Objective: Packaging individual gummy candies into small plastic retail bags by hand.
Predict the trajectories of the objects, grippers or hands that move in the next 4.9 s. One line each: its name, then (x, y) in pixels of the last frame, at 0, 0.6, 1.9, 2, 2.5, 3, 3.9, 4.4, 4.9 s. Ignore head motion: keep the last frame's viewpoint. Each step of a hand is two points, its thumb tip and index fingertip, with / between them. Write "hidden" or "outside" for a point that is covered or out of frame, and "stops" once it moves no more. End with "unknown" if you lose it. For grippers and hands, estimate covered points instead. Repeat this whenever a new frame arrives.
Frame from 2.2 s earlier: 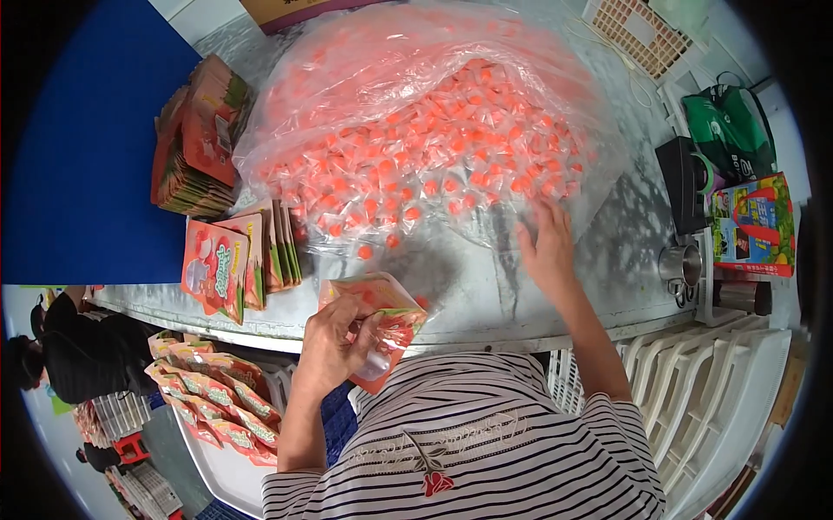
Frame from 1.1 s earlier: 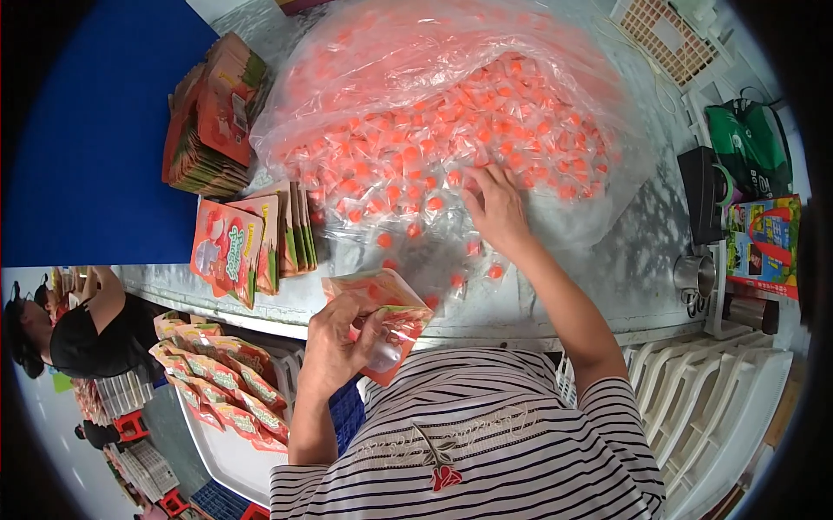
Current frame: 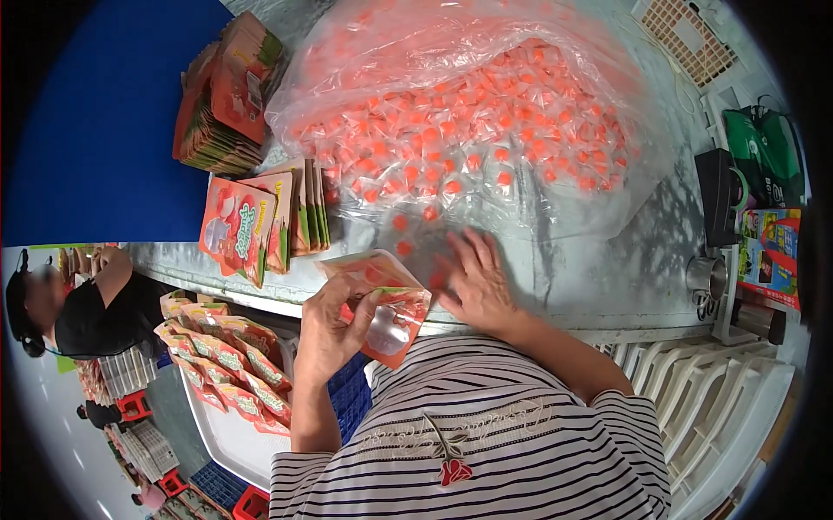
red candy pouch: (387, 304) (407, 302) (375, 341) (375, 340) (347, 308) (342, 327) (360, 312) stops
handful of wrapped gummies: (449, 276) (503, 243) (396, 327) (384, 328) (372, 306) hidden hidden hidden hidden
handful of wrapped gummies: hidden hidden hidden hidden hidden hidden (457, 285) (458, 286) (443, 263)
left hand: (375, 295)/(367, 297) (413, 303)/(406, 297) (376, 358)/(374, 353) (371, 353)/(368, 347) (387, 335)/(385, 323) (403, 359)/(400, 349) (363, 328)/(359, 317) (365, 330)/(361, 318) (370, 329)/(365, 321)
right hand: (441, 296)/(440, 256) (489, 226)/(482, 222) (396, 304)/(380, 277) (420, 296)/(401, 278) (404, 312)/(397, 290) (422, 368)/(400, 339) (447, 257)/(448, 238) (438, 211)/(439, 188) (432, 238)/(430, 221)

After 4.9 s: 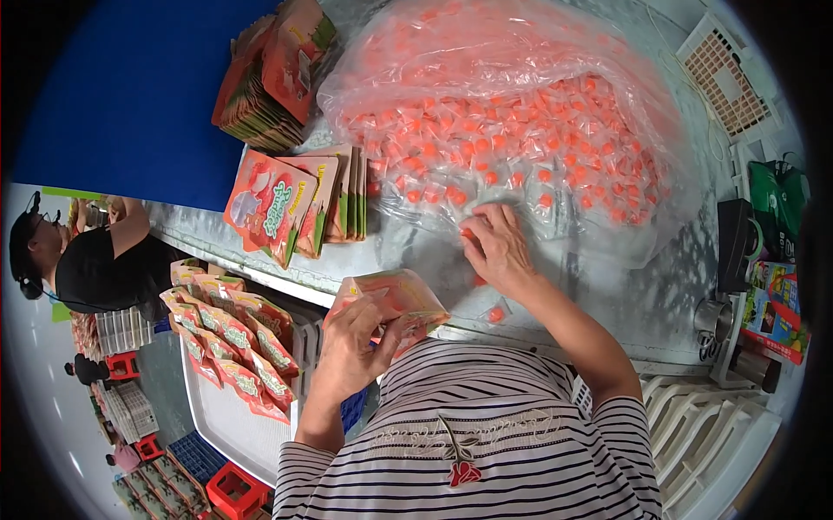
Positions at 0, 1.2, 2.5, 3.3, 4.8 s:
red candy pouch: (394, 308) (425, 295) (459, 260) (517, 308) (475, 287)
handful of wrapped gummies: (479, 270) (527, 258) hidden hidden hidden
left hand: (397, 325)/(393, 316) (433, 319)/(428, 309) (466, 312)/(449, 274) (496, 321)/(518, 283) (428, 248)/(453, 257)
right hand: (466, 244)/(466, 227) (526, 234)/(508, 231) (518, 288)/(513, 286) (515, 349)/(518, 319) (519, 257)/(515, 255)

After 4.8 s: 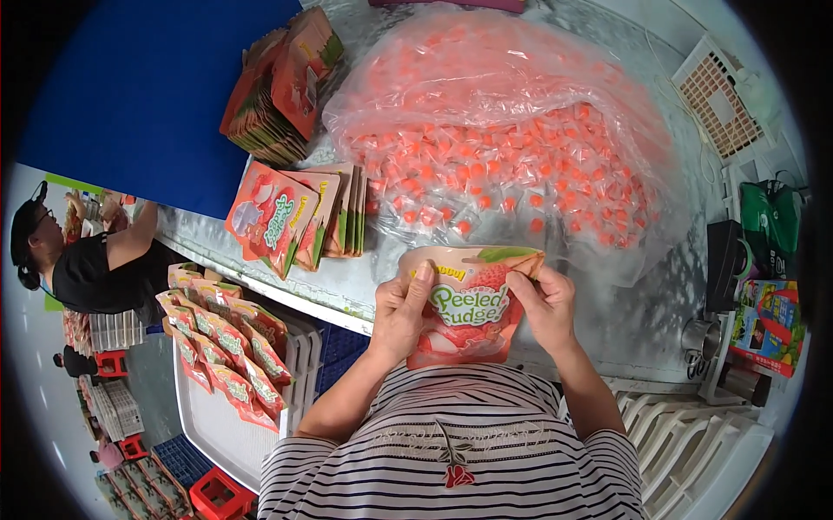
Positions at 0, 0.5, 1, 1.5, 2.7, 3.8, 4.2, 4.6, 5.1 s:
red candy pouch: (466, 305) (472, 305) (473, 308) (477, 306) (476, 302) (271, 308) (195, 341) hidden hidden
left hand: (424, 267)/(446, 276) (439, 277)/(444, 276) (458, 284)/(461, 278) (443, 278)/(449, 280) (441, 270)/(450, 271) (326, 346)/(248, 322) (220, 363)/(190, 359) (234, 319)/(208, 313) (291, 258)/(277, 235)
right hand: (509, 278)/(505, 276) (510, 276)/(503, 274) (495, 280)/(488, 273) (499, 282)/(491, 272) (504, 279)/(496, 270) (373, 355)/(356, 343) (412, 317)/(407, 314) (597, 281)/(593, 275) (683, 361)/(681, 364)

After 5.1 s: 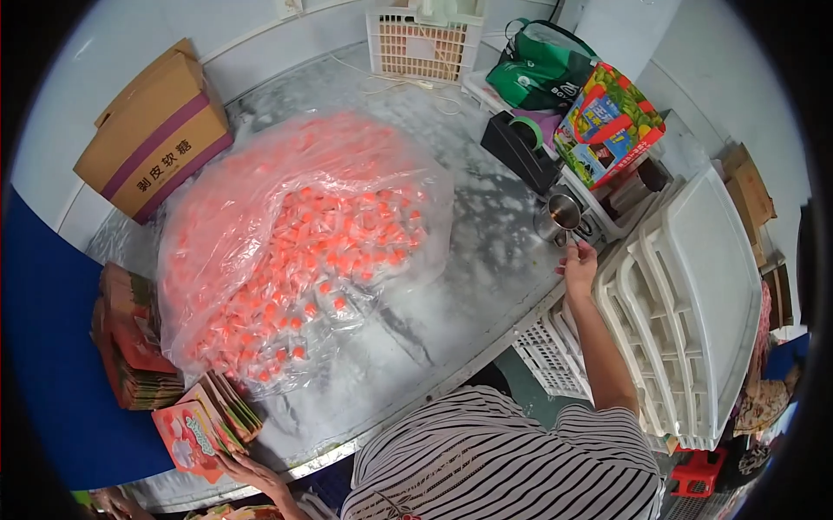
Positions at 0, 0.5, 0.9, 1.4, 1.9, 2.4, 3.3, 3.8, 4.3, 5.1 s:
red candy pouch: (193, 434) (193, 434) (193, 434) (193, 434) (193, 434) (193, 434) (193, 434) (193, 434) (197, 435) (297, 415)
stainless steel mug: (558, 216) (548, 209) (440, 210) (242, 361) (220, 454) (167, 467) (429, 146) (502, 162) (519, 156) (471, 178)
right hand: (569, 242)/(571, 244) (552, 233)/(547, 247) (490, 241)/(489, 258) (420, 382)/(437, 342) (406, 502)/(492, 430) (417, 504)/(507, 440) (469, 179)/(459, 196) (523, 177)/(515, 176) (542, 168)/(545, 168) (343, 380)/(337, 376)

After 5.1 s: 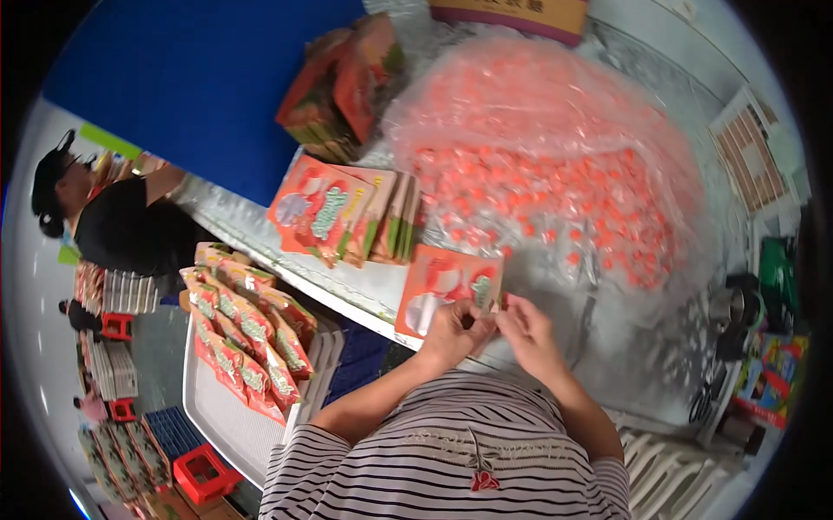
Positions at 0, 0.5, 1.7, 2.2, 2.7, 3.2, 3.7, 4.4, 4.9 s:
red candy pouch: (449, 292) (454, 315) (450, 339) (461, 359) (465, 354) (465, 360) (463, 360) (474, 358) (457, 365)
handful of wrapped gummies: hidden hidden (482, 242) (472, 234) (496, 280) (526, 307) (526, 307) (529, 328) (478, 318)
left hand: (487, 314)/(479, 324) (500, 335)/(497, 329) (468, 375)/(479, 362) (471, 364)/(477, 350) (468, 359)/(478, 348) (462, 356)/(462, 345) (462, 355)/(457, 344) (466, 354)/(465, 343) (450, 359)/(445, 348)
right hand: (512, 310)/(506, 300) (505, 324)/(503, 321) (498, 325)/(498, 318) (478, 272)/(471, 243) (491, 304)/(481, 283) (575, 267)/(573, 253) (543, 318)/(554, 279) (520, 333)/(524, 319) (477, 330)/(470, 313)

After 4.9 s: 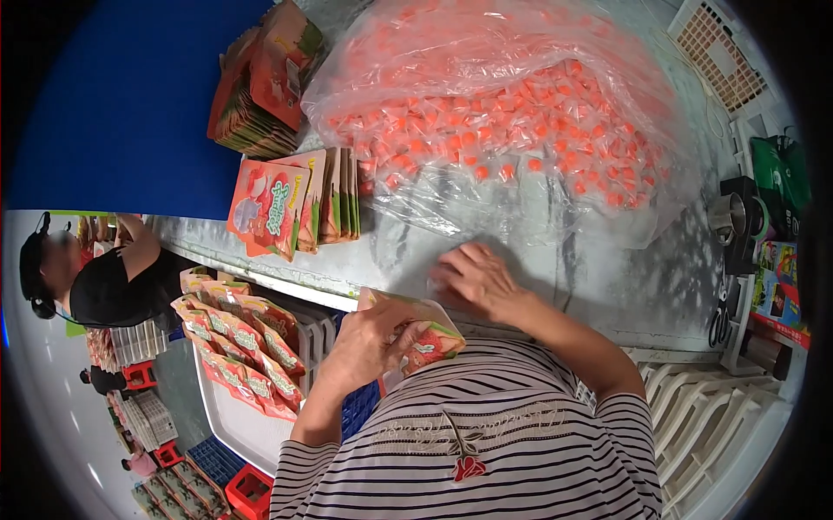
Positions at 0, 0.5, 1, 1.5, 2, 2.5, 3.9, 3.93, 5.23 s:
red candy pouch: (416, 335) (414, 336) (418, 331) (447, 315) (442, 315) (452, 301) (383, 257) (383, 263) (391, 282)
handful of wrapped gummies: (449, 276) (506, 276) (492, 279) (505, 256) (473, 253) hidden hidden hidden hidden
left hand: (422, 327)/(415, 316) (418, 323)/(412, 314) (423, 317)/(418, 307) (463, 297)/(453, 289) (477, 312)/(479, 299) (476, 300)/(470, 290) (353, 241)/(349, 259) (360, 248)/(352, 266) (351, 261)/(356, 262)
right hand: (453, 288)/(441, 272) (506, 315)/(498, 256) (487, 305)/(483, 283) (507, 223)/(496, 234) (474, 257)/(473, 247) (495, 264)/(487, 246) (569, 202)/(578, 168) (572, 193)/(581, 158) (520, 238)/(534, 210)

